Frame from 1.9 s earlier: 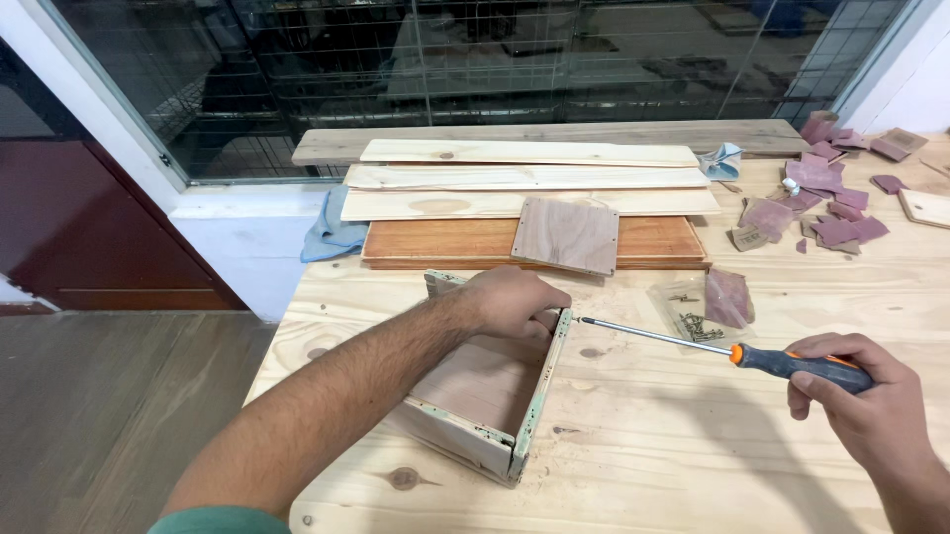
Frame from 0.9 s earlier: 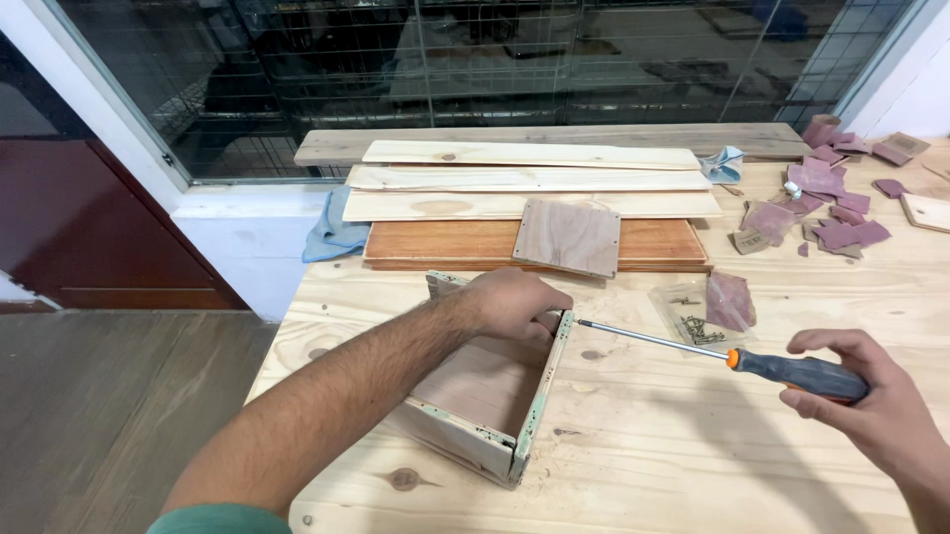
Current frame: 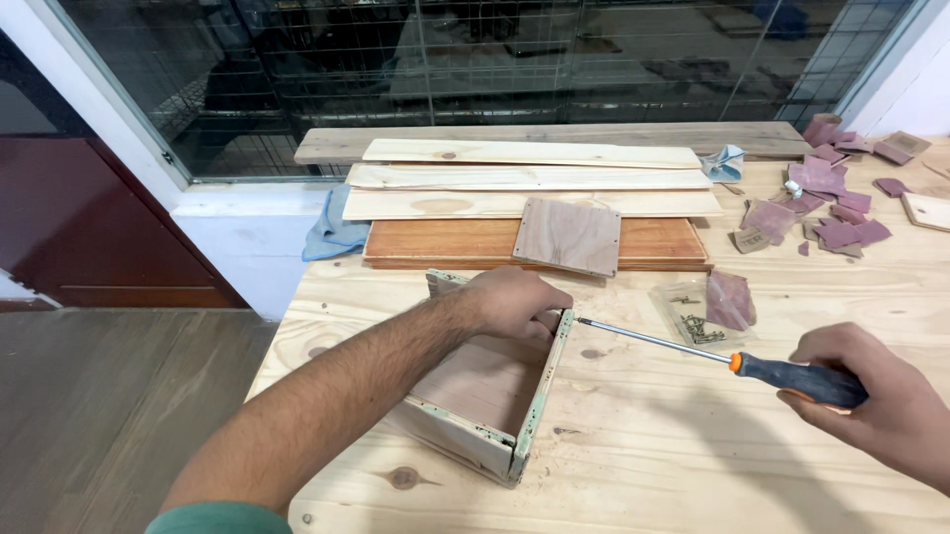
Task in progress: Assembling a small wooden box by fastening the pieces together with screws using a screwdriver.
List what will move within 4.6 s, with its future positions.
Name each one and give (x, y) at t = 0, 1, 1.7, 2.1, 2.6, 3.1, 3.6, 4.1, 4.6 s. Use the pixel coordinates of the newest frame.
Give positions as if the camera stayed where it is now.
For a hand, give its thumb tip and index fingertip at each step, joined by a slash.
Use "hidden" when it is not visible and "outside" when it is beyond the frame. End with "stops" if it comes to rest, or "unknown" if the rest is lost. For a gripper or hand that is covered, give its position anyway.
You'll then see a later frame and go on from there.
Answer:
right hand: (792, 397)/(799, 374) (834, 374)/(824, 359) (820, 387)/(832, 369) (809, 399)/(836, 352) (810, 398)/(835, 369) (811, 402)/(832, 376) (797, 398)/(824, 358) (828, 378)/(809, 372) (804, 386)/(814, 360)

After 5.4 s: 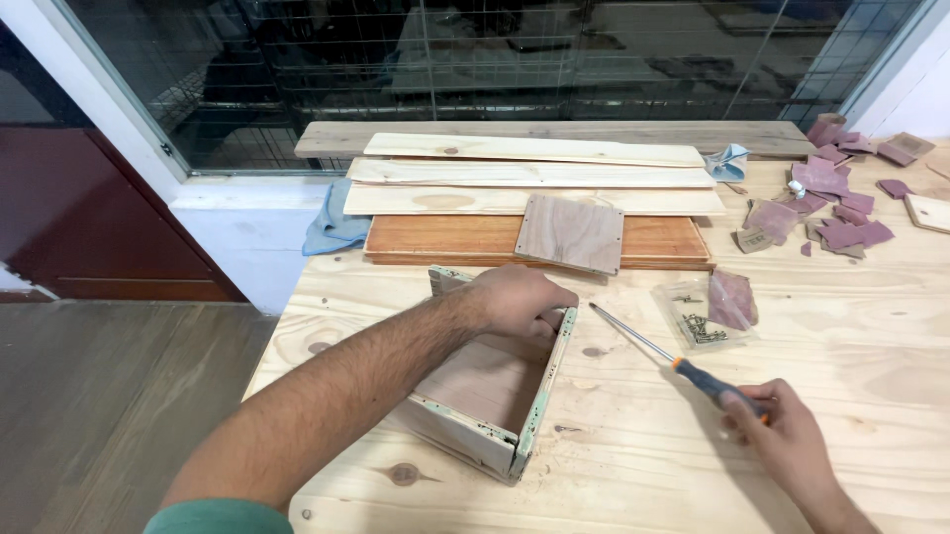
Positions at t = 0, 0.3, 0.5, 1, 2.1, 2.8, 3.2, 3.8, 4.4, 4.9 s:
gray and orange screwdriver: (674, 360) (651, 362) (651, 362) (651, 362) (651, 362) (651, 362) (651, 362) (651, 362) (650, 362) (696, 383)
small metal screw: hidden hidden hidden (700, 305) (570, 349) (565, 352) hidden hidden hidden (569, 347)
right hand: (727, 398)/(739, 399) (708, 354)/(709, 359) (712, 319)/(700, 310) (710, 311)/(709, 313) (579, 360)/(580, 356) (568, 356)/(574, 359) (571, 350)/(571, 358) (580, 335)/(566, 376) (659, 388)/(681, 375) (746, 413)/(734, 389)

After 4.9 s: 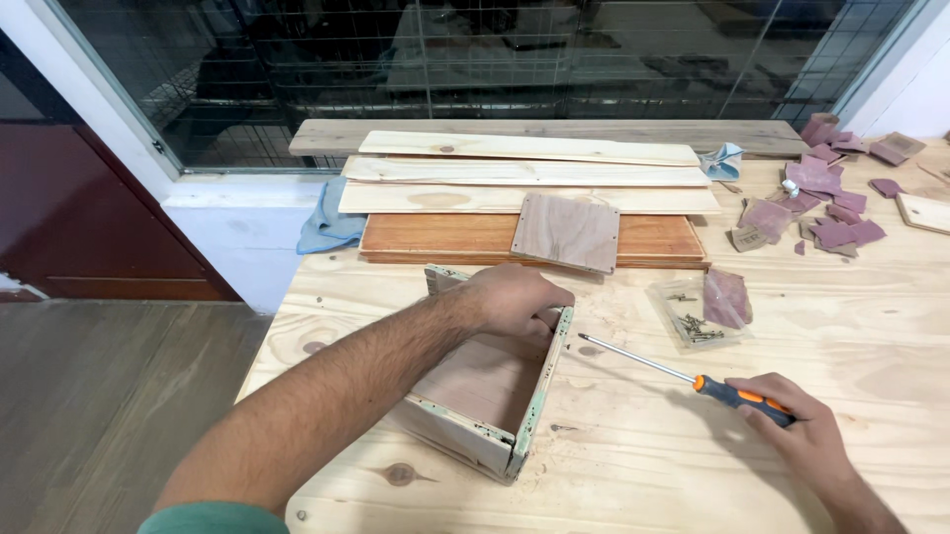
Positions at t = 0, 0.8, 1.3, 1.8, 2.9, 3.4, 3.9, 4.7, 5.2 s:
gray and orange screwdriver: (693, 381) (684, 388) (687, 370) (683, 375) (684, 379) (682, 379) (678, 379) (676, 387) (676, 392)
right hand: (743, 410)/(731, 386) (735, 413)/(719, 394) (762, 400)/(761, 370) (749, 406)/(757, 375) (761, 396)/(754, 387) (753, 403)/(757, 386) (750, 404)/(751, 378) (748, 404)/(751, 438) (721, 408)/(716, 434)

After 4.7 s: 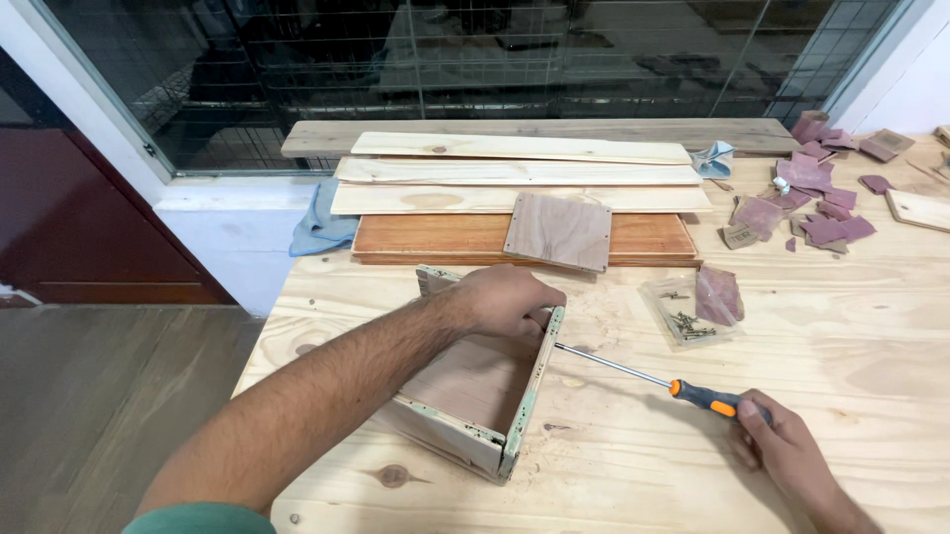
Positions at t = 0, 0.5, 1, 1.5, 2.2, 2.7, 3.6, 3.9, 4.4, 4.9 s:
gray and orange screwdriver: (669, 386) (669, 390) (671, 391) (674, 378) (673, 346) stops
small metal screw: hidden hidden hidden hidden hidden (673, 280) (562, 330) stops
right hand: (741, 401)/(744, 435) (714, 405)/(710, 431) (710, 405)/(679, 410) (708, 406)/(710, 388) (676, 298)/(671, 300) (683, 285)/(688, 289) (573, 335)/(565, 331) (567, 338)/(571, 340) (598, 348)/(601, 350) (714, 384)/(736, 361)

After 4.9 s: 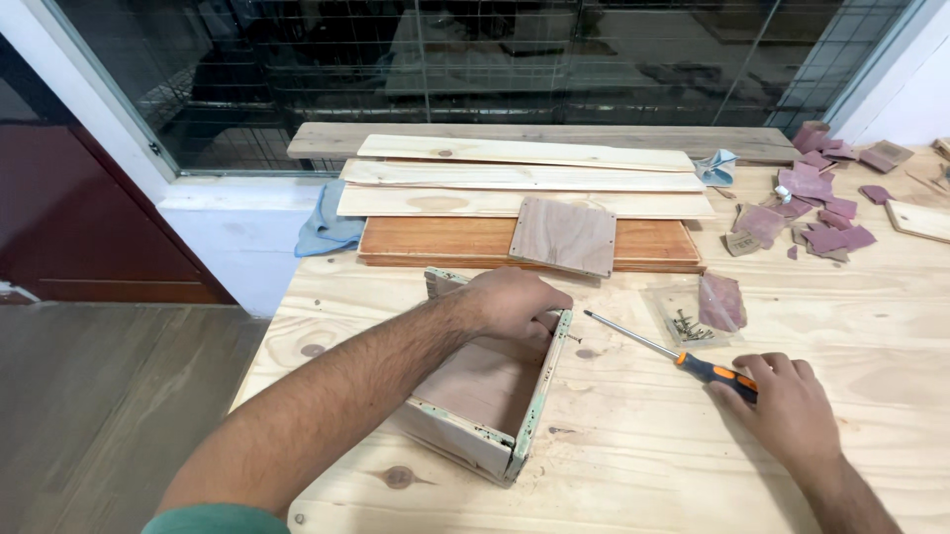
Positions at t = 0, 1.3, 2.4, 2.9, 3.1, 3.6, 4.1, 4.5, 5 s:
gray and orange screwdriver: (677, 357) (717, 402) (664, 379) (646, 380) (652, 390) (674, 362) (673, 361) stops
small open wooden box: (471, 380) (470, 378) (434, 373) stops
small metal screw: (573, 337) (574, 338) (532, 326) stops
left hand: (538, 334)/(551, 322) (538, 334)/(551, 324) (495, 323)/(498, 312) (498, 325)/(503, 314) stops
right hand: (717, 389)/(739, 367) (782, 449)/(767, 415) (712, 421)/(696, 382) (713, 412)/(713, 388) (719, 417)/(716, 389) (745, 398)/(749, 375) (745, 397)/(751, 374) (746, 394)/(746, 370) (741, 396)/(754, 381)

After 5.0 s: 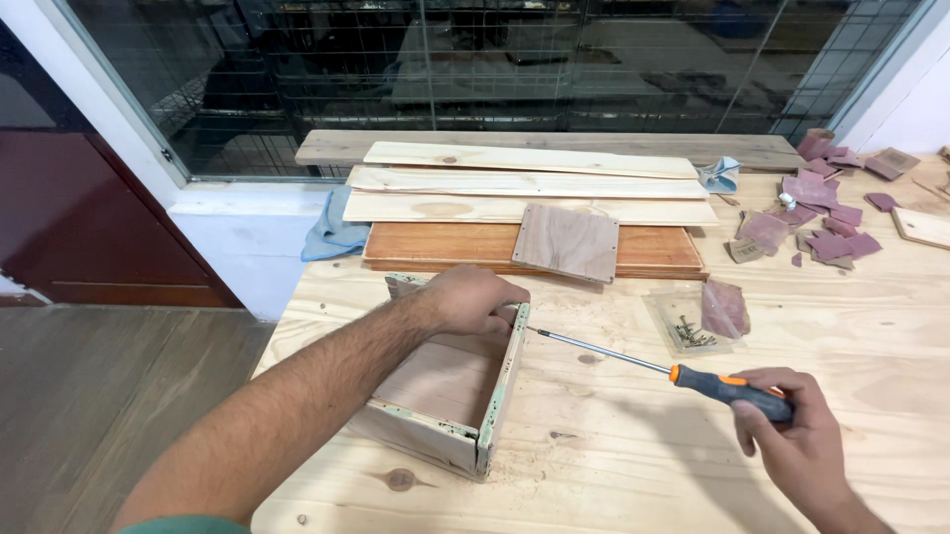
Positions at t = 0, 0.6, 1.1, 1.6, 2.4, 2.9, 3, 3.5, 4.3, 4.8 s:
right hand: (743, 403)/(756, 387) (758, 399)/(763, 379) (760, 398)/(762, 383) (753, 387)/(747, 380) (748, 393)/(747, 380) (739, 402)/(751, 377) (737, 402)/(753, 378) (720, 421)/(716, 383) (700, 392)/(707, 365) (698, 378)/(711, 393)

